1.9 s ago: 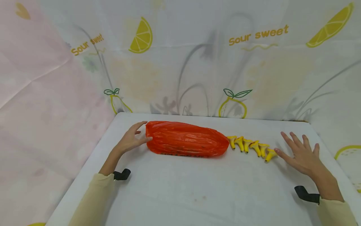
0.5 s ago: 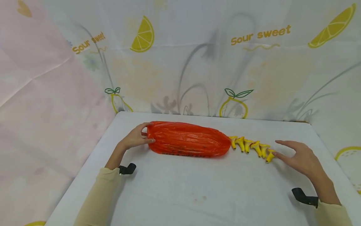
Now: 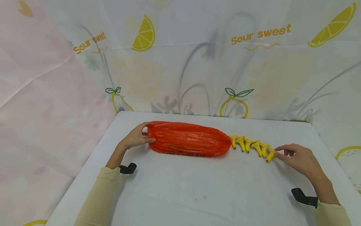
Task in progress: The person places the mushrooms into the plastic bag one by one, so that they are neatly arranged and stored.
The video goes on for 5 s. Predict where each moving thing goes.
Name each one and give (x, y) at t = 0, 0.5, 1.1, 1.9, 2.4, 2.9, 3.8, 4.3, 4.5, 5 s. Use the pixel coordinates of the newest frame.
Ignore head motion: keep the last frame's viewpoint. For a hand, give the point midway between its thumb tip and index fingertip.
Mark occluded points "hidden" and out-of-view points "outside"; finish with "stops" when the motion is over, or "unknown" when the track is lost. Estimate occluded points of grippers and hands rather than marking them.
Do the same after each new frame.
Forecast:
small yellow mushroom: (271, 155) (271, 155) (273, 156) (254, 142) (237, 138) (221, 132) (195, 131) (180, 131) (176, 131) (168, 133)
right hand: (273, 155) (272, 154) (275, 155) (257, 142) (239, 136) (222, 132) (195, 130) (180, 129) (175, 130) (166, 131)

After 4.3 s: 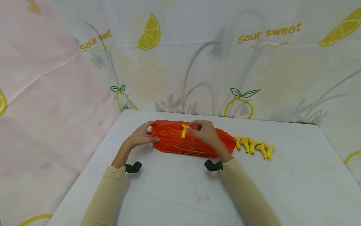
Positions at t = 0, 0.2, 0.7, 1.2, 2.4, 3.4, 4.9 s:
small yellow mushroom: (184, 131) (179, 131) (171, 132) (168, 133) stops
right hand: (184, 129) (179, 129) (170, 130) (166, 130) (181, 128) (204, 132) (255, 141)

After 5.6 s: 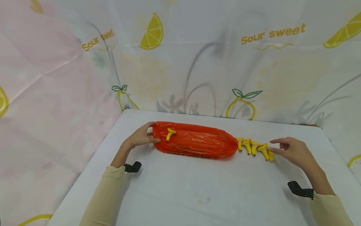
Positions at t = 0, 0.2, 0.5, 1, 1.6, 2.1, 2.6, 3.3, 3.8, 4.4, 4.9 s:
small yellow mushroom: (271, 154) (271, 154) (271, 154) (272, 154) (274, 152) (272, 147) (261, 138) (240, 131) (225, 129) (210, 130) (196, 133)
right hand: (268, 148) (269, 150) (271, 152) (273, 152) (276, 151) (275, 145) (263, 137) (242, 130) (227, 127) (210, 127) (195, 130)

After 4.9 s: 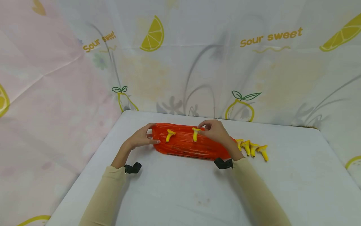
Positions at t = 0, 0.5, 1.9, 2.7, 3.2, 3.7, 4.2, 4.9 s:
small yellow mushroom: (196, 134) (185, 134) (177, 137) stops
right hand: (195, 131) (184, 131) (177, 135) (192, 138) (206, 136) (224, 137) (239, 140) (254, 146)

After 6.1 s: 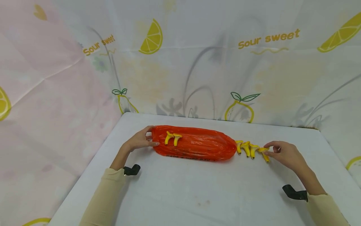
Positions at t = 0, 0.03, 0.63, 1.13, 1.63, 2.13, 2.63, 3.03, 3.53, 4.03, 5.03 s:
small yellow mushroom: (265, 154) (265, 154) (265, 154) (268, 149) (263, 145) (253, 139) (243, 136) (235, 135) (225, 134) (215, 133) (195, 134)
right hand: (262, 152) (262, 152) (266, 152) (269, 148) (265, 142) (255, 137) (245, 135) (236, 133) (226, 131) (215, 131) (194, 132)

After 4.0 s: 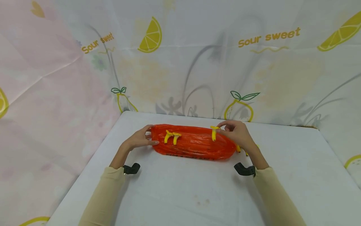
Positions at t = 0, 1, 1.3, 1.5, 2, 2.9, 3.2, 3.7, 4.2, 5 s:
small yellow mushroom: (214, 132) (195, 133) (190, 135) (187, 135) (184, 136) stops
right hand: (215, 130) (194, 131) (189, 132) (186, 133) (182, 133) (183, 135) (186, 136) (196, 135) (212, 133) (232, 136)

